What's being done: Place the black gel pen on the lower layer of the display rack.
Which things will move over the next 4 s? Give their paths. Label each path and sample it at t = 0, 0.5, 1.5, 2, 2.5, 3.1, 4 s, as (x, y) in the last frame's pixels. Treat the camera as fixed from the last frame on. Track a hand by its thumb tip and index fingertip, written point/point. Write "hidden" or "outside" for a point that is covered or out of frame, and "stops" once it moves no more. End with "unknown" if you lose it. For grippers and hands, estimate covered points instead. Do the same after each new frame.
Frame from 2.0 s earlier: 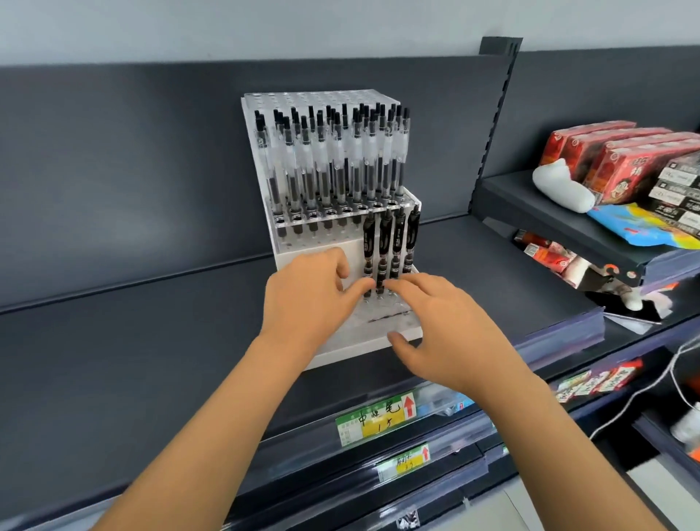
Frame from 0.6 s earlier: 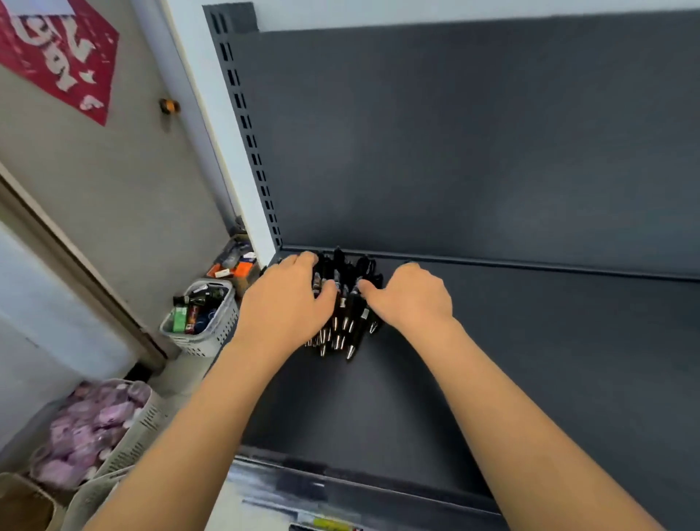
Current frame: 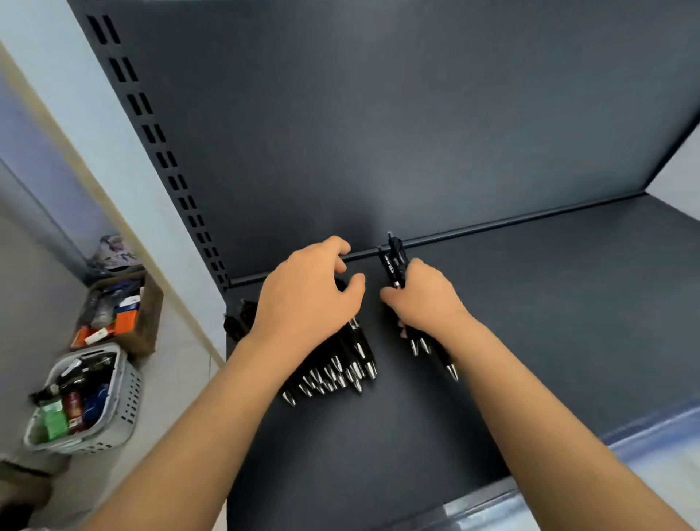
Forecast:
bunch of black gel pens: (413, 307) outside outside outside outside outside outside
left hand: (362, 268)/(350, 241) outside outside outside outside outside outside
right hand: (385, 290)/(400, 287) outside outside outside outside outside outside

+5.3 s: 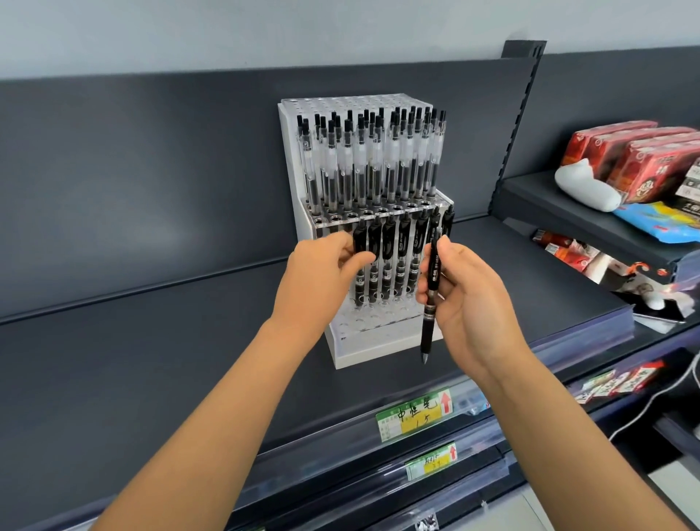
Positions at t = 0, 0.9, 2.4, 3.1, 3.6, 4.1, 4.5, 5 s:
black gel pen: (431, 296) (328, 241) hidden hidden hidden hidden hidden hidden
left hand: (374, 248)/(354, 256) (349, 254)/(339, 255) outside outside outside outside outside outside
right hand: (437, 242)/(423, 256) (375, 304)/(381, 271) outside outside outside outside outside outside

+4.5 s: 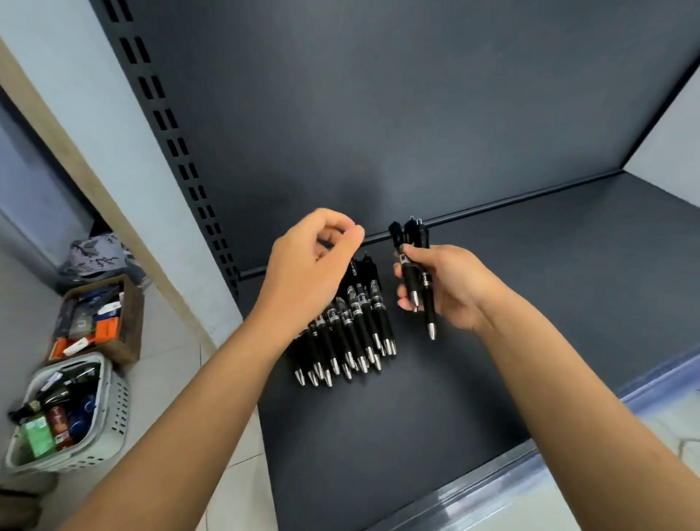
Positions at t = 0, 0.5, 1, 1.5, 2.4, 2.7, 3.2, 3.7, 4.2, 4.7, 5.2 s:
bunch of black gel pens: (417, 274) outside outside outside outside outside outside hidden hidden hidden hidden
left hand: (359, 229)/(358, 230) outside outside outside outside outside outside outside outside outside outside
right hand: (399, 250)/(395, 258) outside outside outside outside outside outside outside outside outside outside

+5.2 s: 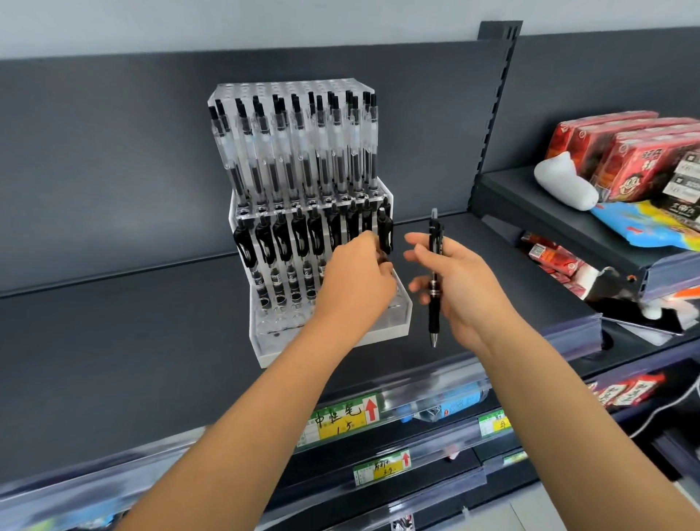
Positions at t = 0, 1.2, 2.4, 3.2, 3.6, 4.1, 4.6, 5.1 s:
black gel pen: (434, 278) (440, 295) (372, 249) hidden hidden hidden hidden hidden
left hand: (385, 257)/(383, 255) (385, 251)/(372, 266) (374, 259)/(359, 268) (100, 414)/(63, 393) outside outside outside outside
right hand: (416, 248)/(404, 237) (426, 255)/(417, 255) (407, 289)/(411, 269) (138, 394)/(139, 322) outside outside outside outside

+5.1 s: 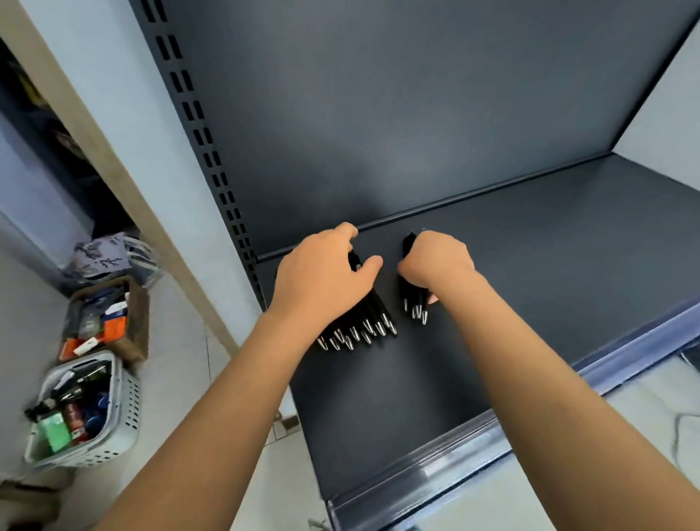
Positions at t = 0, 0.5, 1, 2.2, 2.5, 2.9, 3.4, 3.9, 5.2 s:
bunch of black gel pens: (415, 280) (442, 270) (565, 279) outside outside hidden hidden hidden hidden
left hand: (378, 250)/(358, 224) (406, 257)/(387, 235) (586, 258)/(548, 255) outside outside outside outside outside outside
right hand: (409, 263)/(414, 270) (433, 261)/(431, 266) (550, 250)/(530, 254) outside outside outside outside outside outside

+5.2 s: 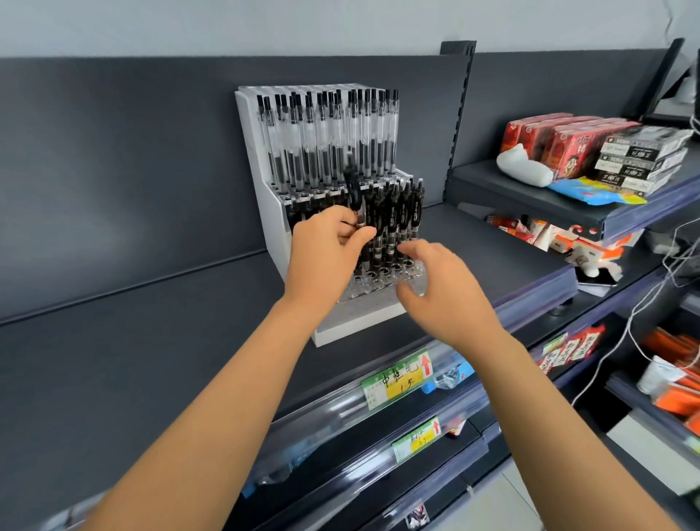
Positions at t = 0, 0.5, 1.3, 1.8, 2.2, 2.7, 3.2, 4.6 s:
black gel pen: (355, 214) (362, 235) hidden hidden hidden hidden hidden hidden
bunch of black gel pens: hidden hidden hidden hidden hidden outside outside (385, 426)
left hand: (372, 223)/(357, 215) (375, 248)/(355, 253) (326, 333)/(261, 315) outside outside outside outside (210, 219)/(224, 227)
right hand: (398, 277)/(396, 242) (403, 309)/(402, 256) (354, 348)/(347, 278) outside outside outside outside (360, 376)/(347, 380)

